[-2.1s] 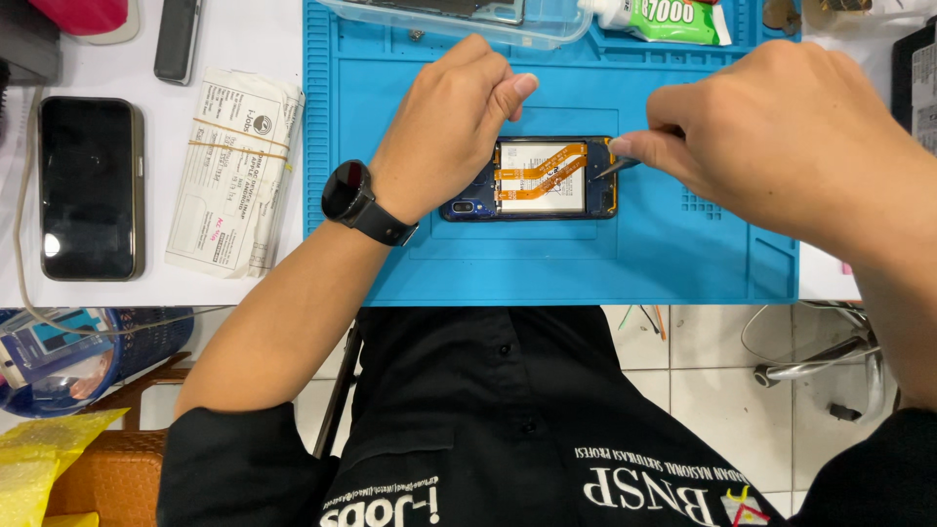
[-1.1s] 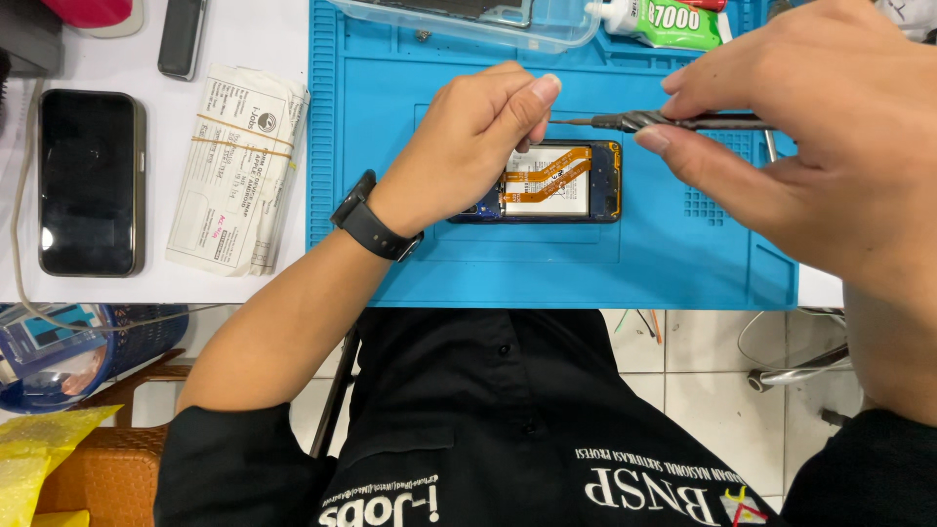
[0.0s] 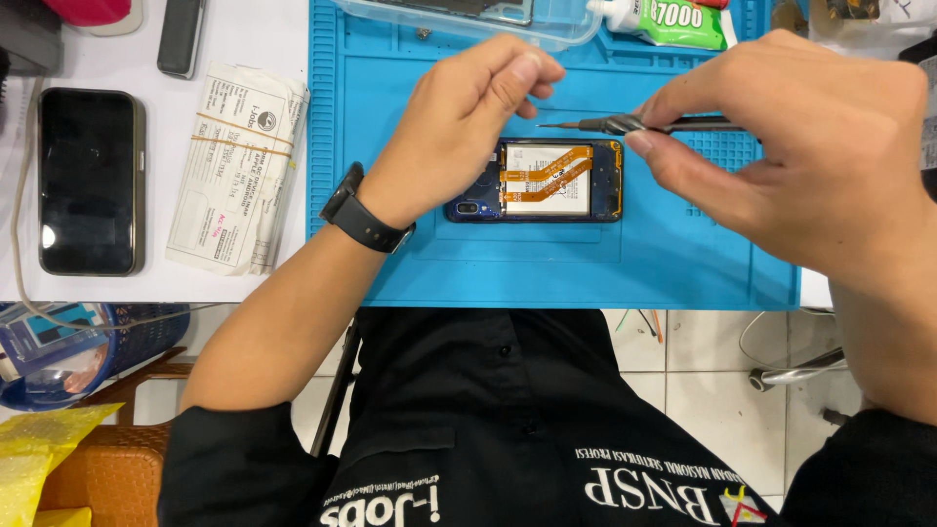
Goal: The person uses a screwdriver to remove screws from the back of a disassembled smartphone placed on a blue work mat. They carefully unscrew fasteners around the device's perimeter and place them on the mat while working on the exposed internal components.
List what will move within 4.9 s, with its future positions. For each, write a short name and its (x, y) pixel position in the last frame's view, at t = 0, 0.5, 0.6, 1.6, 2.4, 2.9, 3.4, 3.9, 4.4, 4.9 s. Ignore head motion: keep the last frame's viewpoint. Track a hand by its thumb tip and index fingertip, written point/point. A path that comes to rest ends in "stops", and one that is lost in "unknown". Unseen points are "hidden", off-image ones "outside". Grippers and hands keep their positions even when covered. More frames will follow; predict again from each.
metal precision screwdriver: (651, 124) (701, 158) (697, 172) (660, 199) (649, 197) (662, 197) (653, 197) (665, 194) (653, 194) (664, 197)
left hand: (530, 63)/(556, 81) (490, 106)/(486, 97) (489, 102)/(478, 103) (455, 83)/(477, 94) (491, 78)/(482, 87) (507, 66)/(478, 95) (528, 81)/(500, 105) (538, 74)/(500, 113) stops
right hand: (635, 111)/(660, 120) (686, 159)/(704, 148) (685, 172)/(703, 163) (647, 223)/(686, 202) (632, 196)/(718, 206) (658, 217)/(661, 197) (637, 198)/(730, 200) (657, 213)/(671, 199) (643, 196)/(722, 196) (636, 210)/(710, 210)

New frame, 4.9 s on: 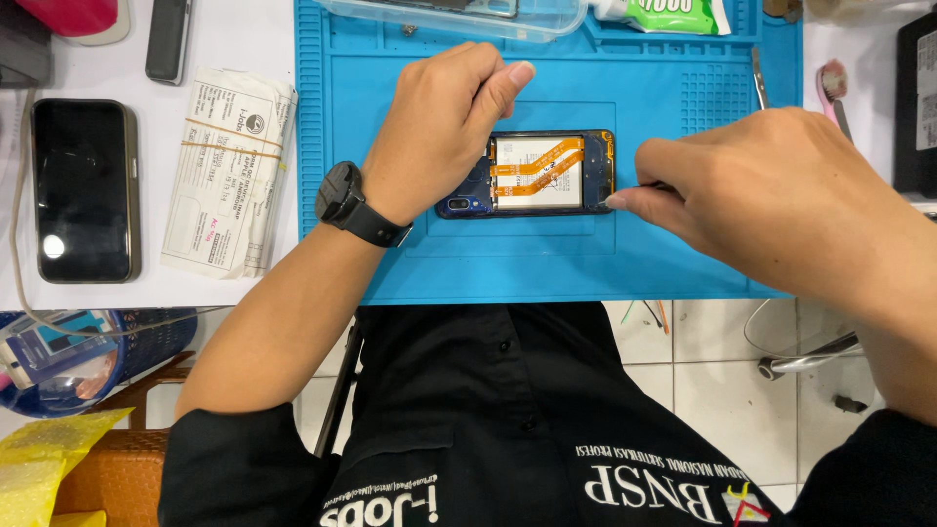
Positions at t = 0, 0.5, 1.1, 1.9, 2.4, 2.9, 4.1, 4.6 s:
metal precision screwdriver: (656, 187) (670, 147) (641, 131) (701, 117) (692, 103) (672, 89) (658, 97) (679, 80)
left hand: (523, 69)/(485, 113) (535, 72)/(516, 149) (537, 80)/(516, 153) (516, 78)/(530, 69) (448, 84)/(460, 76) (434, 97)/(448, 85) (450, 77)/(453, 84) (466, 71)/(449, 89)
right hand: (627, 202)/(703, 200) (659, 163)/(681, 130) (622, 118)/(647, 122) (671, 104)/(704, 106) (663, 94)/(701, 100) (648, 110)/(672, 91) (647, 76)/(729, 79) (660, 100)/(681, 80)

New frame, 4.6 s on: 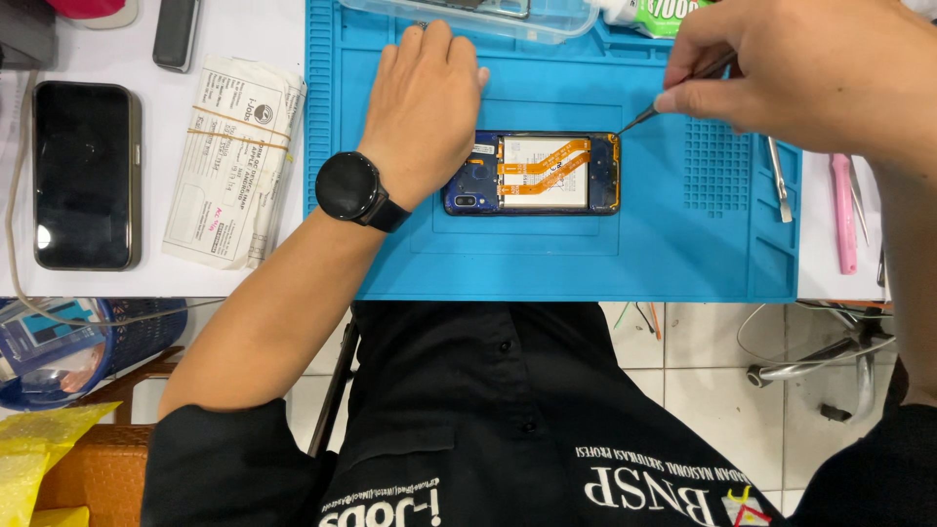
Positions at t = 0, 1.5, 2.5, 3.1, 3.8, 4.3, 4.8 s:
metal precision screwdriver: (688, 83) (683, 90) (686, 91) (653, 96) (633, 101) (657, 90) (663, 102)
left hand: (477, 68)/(459, 86) (517, 87)/(501, 116) (519, 89)/(500, 120) (527, 60)/(510, 130) (526, 60)/(507, 127) (522, 54)/(509, 126) (529, 67)/(512, 135)
right hand: (669, 103)/(690, 84) (666, 121)/(674, 70) (656, 111)/(691, 92) (633, 94)/(669, 79) (619, 83)/(629, 98) (640, 88)/(668, 69) (642, 101)/(674, 81)

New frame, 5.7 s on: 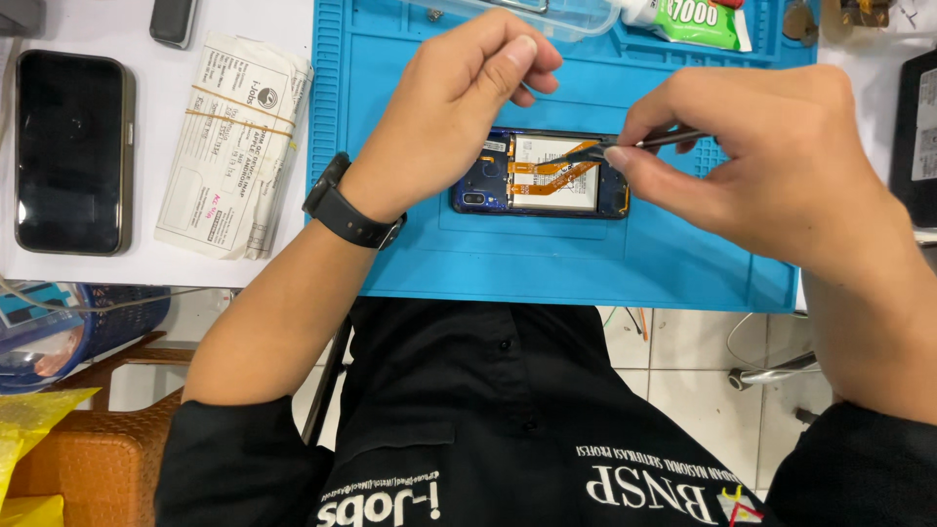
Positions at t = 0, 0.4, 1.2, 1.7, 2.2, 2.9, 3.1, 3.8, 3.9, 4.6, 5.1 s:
metal precision screwdriver: (630, 145) (582, 100) (565, 95) (551, 91) (521, 106) (517, 113) (543, 82) (545, 78) (550, 76) (565, 80) (582, 103)
left hand: (527, 47)/(553, 69) (465, 100)/(514, 109) (461, 113)/(507, 126) (467, 112)/(500, 125) (463, 115)/(494, 131) (461, 121)/(498, 131) (459, 123)/(504, 126) (467, 117)/(502, 125) (464, 116)/(502, 123) (494, 231)/(488, 129) (493, 235)/(497, 126)
right hand: (617, 139)/(638, 146) (574, 96)/(588, 99) (555, 94)/(570, 95) (566, 103)/(545, 88) (512, 91)/(592, 79) (543, 78)/(576, 84) (556, 85)/(559, 85) (556, 87)/(557, 78) (556, 87)/(564, 76) (564, 90)/(578, 82) (568, 92)/(591, 94)

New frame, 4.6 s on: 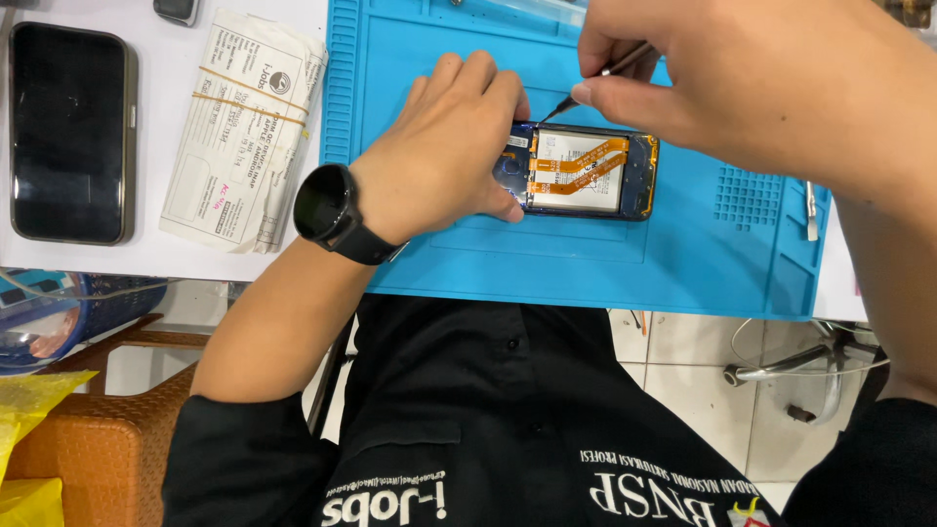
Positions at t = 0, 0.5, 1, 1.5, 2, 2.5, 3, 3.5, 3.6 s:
metal precision screwdriver: (603, 75) (622, 101) (615, 140) (581, 186) (557, 197) (568, 191) (577, 186) (592, 174) (574, 190)
left hand: (514, 230)/(513, 123) (513, 233)/(525, 121) (507, 224)/(517, 122) (473, 209)/(525, 185) (481, 212)/(519, 171) (496, 217)/(506, 101) (433, 169)/(434, 66) (455, 163)/(484, 120) (475, 179)/(496, 126)
right hand: (601, 86)/(617, 78) (608, 89)/(633, 92) (612, 146)/(627, 147) (578, 196)/(584, 181) (564, 214)/(587, 198) (548, 221)/(627, 188) (569, 209)/(612, 190) (565, 192)/(632, 178) (575, 225)/(563, 176)

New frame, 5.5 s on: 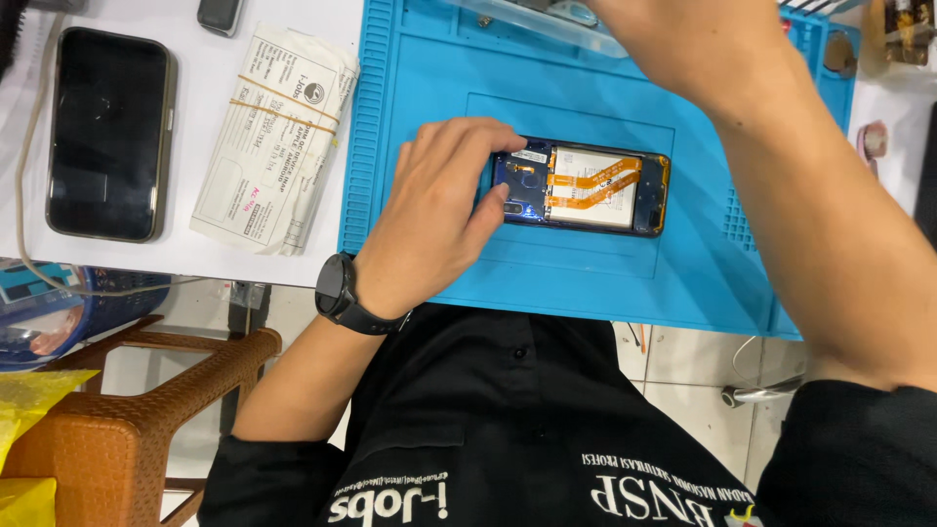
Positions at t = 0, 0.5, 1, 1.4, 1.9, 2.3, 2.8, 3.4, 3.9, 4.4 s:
metal precision screwdriver: hidden hidden (614, 49) (608, 121) (613, 127) (624, 132) (634, 145) (637, 146) (611, 144) (598, 105)
left hand: (497, 189)/(515, 148) (496, 189)/(514, 150) (488, 146)/(471, 88) (496, 156)/(496, 123) (489, 153)/(497, 147) (486, 152)/(492, 144) (500, 159)/(498, 162) (509, 167)/(507, 169) (513, 172)/(510, 178) (492, 150)/(506, 157)

